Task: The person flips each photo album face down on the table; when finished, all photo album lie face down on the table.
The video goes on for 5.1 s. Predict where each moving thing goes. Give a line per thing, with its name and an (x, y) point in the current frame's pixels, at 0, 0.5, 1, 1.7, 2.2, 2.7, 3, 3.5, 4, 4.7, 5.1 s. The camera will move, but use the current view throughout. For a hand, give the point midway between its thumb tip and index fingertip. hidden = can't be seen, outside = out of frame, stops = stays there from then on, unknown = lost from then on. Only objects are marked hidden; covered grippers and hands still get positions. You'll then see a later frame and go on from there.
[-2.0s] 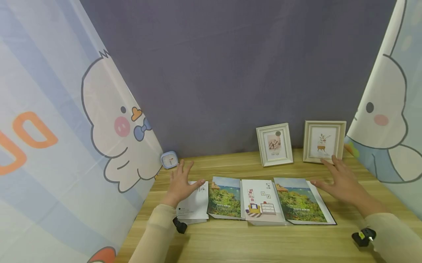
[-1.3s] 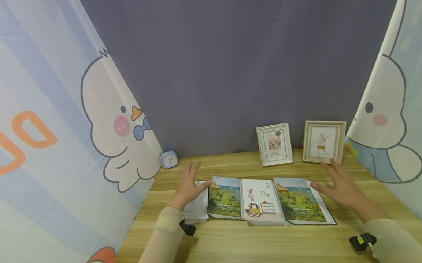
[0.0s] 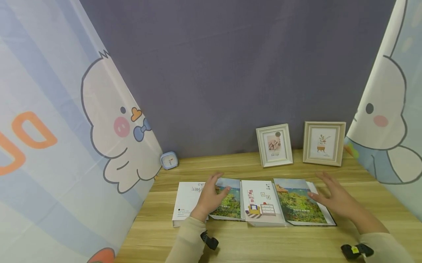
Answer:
green landscape photo album: (301, 201) (301, 201) (301, 201) (301, 201) (300, 202) (301, 200) (300, 198) (297, 197) (294, 195) stops
left hand: (227, 182) (245, 186) (264, 188) (280, 196) (288, 203) (289, 200) stops
right hand: (317, 187) (317, 192) (316, 197) (315, 202) (314, 204) (312, 202) (311, 200) (309, 199) (306, 198) (304, 198) (302, 197)

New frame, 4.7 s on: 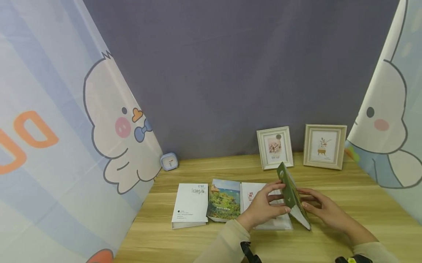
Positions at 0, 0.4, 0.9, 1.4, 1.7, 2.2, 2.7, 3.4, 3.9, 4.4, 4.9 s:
green landscape photo album: (293, 197) (293, 197) (294, 198) (295, 198) (295, 196) (299, 195) (304, 196) (308, 197) (311, 199) (313, 201) (314, 203)
left hand: (291, 200) (291, 200) (292, 201) (294, 200) (293, 197) (299, 198) (303, 203) (308, 208) (311, 212) (312, 217) (312, 220)
right hand: (305, 200) (303, 199) (303, 196) (303, 193) (305, 191) (311, 190) (319, 191) (329, 192) (336, 196) (338, 199) (338, 202)

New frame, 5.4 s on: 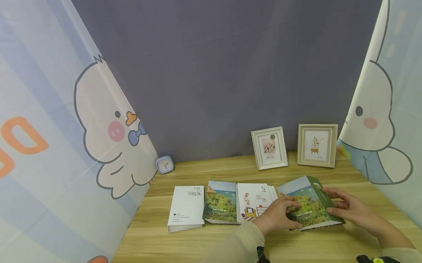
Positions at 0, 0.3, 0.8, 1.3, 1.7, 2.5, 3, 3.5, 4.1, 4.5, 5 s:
left hand: (308, 220) (308, 222) (308, 222) (308, 222) (307, 223) (298, 213) (278, 201) (260, 198) (243, 199) (240, 203) (245, 211)
right hand: (331, 202) (331, 204) (333, 208) (332, 210) (332, 211) (327, 200) (311, 196) (295, 197) (278, 201) (269, 209) (267, 215)

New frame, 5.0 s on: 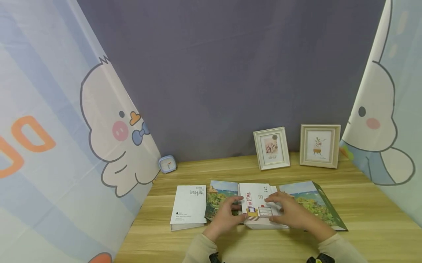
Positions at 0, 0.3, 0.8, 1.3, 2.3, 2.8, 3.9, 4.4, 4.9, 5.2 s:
white illustrated photo album with pink spine: (262, 205) (262, 205) (262, 205) (263, 205) (261, 202) (260, 201) (259, 199) stops
left hand: (247, 211) (247, 212) (248, 212) (248, 210) (245, 203) (246, 202) (249, 203) (252, 200) stops
right hand: (269, 215) (270, 220) (271, 220) (271, 218) (268, 214) (266, 213) (261, 207) (261, 205) stops

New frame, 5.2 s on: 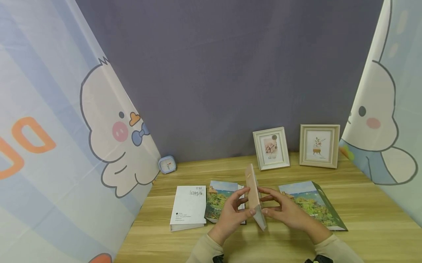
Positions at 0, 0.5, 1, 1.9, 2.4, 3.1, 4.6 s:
white illustrated photo album with pink spine: (256, 197) (257, 197) (261, 197) (267, 197) (268, 198) (268, 201) (266, 205)
left hand: (253, 201) (255, 200) (258, 201) (263, 209) (263, 209) (263, 215) (265, 220)
right hand: (262, 203) (265, 201) (270, 199) (279, 195) (280, 199) (282, 203) (284, 211)

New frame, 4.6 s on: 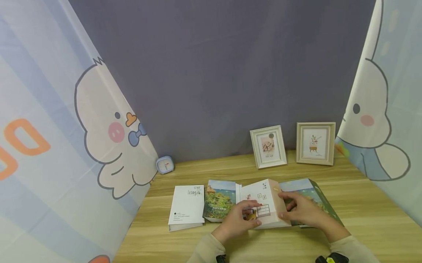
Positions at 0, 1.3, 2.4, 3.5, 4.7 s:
left hand: (263, 218) (262, 220) (256, 215) (207, 195) (201, 197)
right hand: (282, 209) (277, 212) (274, 206) (252, 196) (229, 202)

